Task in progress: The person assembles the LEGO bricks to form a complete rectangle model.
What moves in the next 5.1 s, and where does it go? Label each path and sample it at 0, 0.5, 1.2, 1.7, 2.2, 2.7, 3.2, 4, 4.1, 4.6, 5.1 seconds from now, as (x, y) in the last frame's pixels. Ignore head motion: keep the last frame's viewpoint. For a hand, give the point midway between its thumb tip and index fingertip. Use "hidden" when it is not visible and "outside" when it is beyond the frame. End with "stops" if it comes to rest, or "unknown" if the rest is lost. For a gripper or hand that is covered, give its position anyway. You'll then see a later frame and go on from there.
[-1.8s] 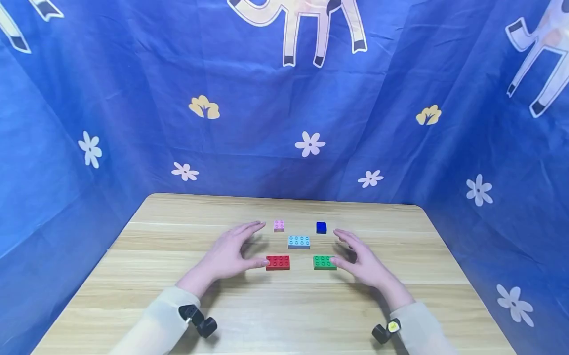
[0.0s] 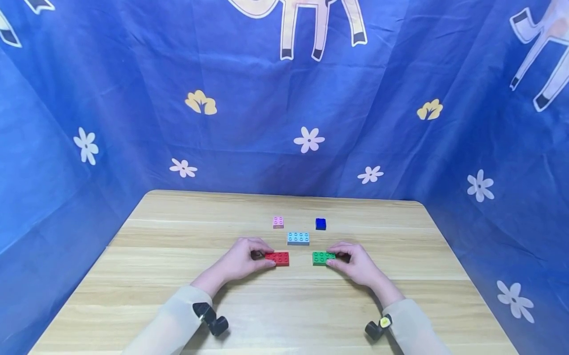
green rectangular LEGO brick: (324, 258) (319, 258) (313, 257) (309, 256) stops
right hand: (312, 258) (307, 258) (301, 257) (297, 257) (296, 257) (298, 256) (299, 249) (294, 238) (292, 237) (288, 238) (287, 238)

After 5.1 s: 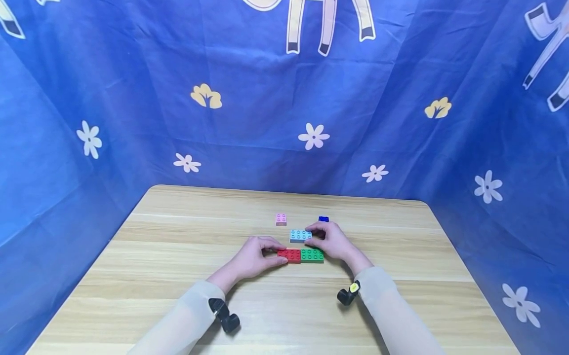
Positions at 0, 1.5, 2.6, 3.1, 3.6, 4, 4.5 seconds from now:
light blue rectangular LEGO brick: (301, 236) (302, 244) (302, 251) stops
right hand: (290, 236) (291, 245) (290, 253) stops

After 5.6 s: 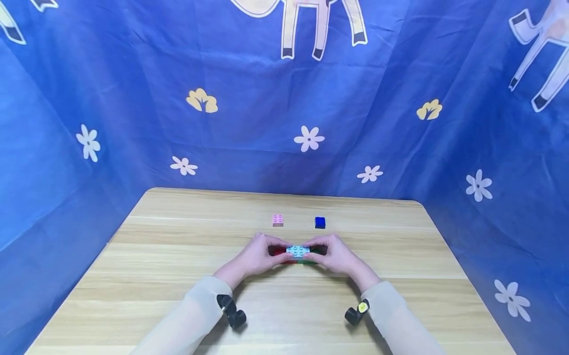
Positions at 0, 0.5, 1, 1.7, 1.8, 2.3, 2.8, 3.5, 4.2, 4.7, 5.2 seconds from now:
dark blue square LEGO brick: (320, 223) (320, 223) (320, 223) (320, 223) (319, 223) (321, 222) (321, 220) (322, 227) (318, 243) (315, 251) (315, 251)
right hand: (287, 254) (295, 244) (308, 223) (307, 222) (306, 222) (305, 224) (305, 222) (305, 229) (301, 246) (299, 253) (297, 253)

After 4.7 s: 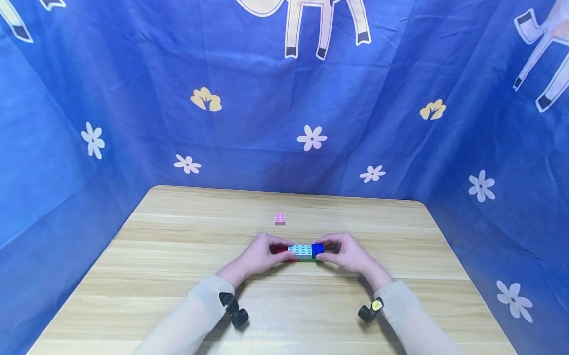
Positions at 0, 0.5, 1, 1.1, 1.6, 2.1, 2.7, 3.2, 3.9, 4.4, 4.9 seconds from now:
left hand: (280, 252) (280, 251) (280, 251) (280, 251) (280, 252) (280, 249) (275, 230) (268, 217) stops

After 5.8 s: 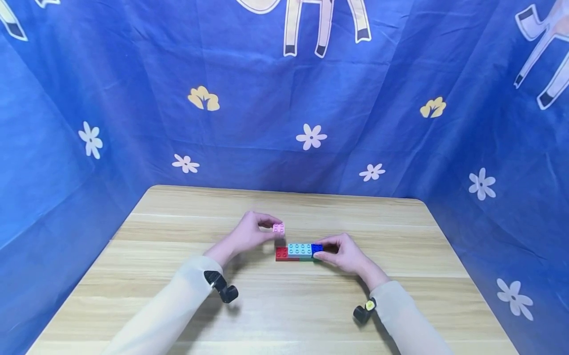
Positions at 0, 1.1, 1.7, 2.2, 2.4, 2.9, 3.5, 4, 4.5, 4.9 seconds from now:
pink square LEGO brick: (278, 230) (282, 249) (282, 248) (283, 250) (283, 250) (282, 251) (282, 249) (282, 244) stops
left hand: (267, 231) (271, 250) (272, 251) (274, 253) (274, 253) (273, 254) (272, 251) (271, 246) (271, 242) (271, 238)

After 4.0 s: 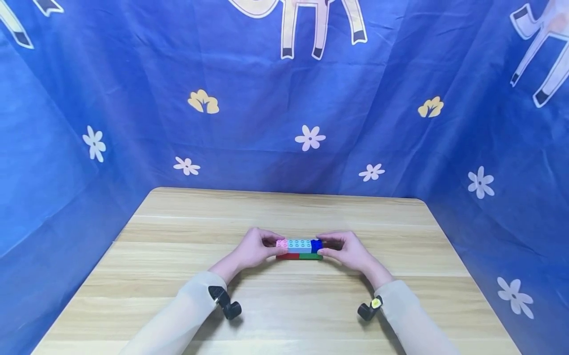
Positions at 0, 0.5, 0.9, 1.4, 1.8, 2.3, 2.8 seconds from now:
red rectangular LEGO brick: (289, 256) (288, 254) (288, 253) (288, 249) (288, 248) (288, 245) (288, 243)
green rectangular LEGO brick: (310, 256) (310, 253) (311, 252) (310, 249) (310, 248) (309, 245) (309, 243)

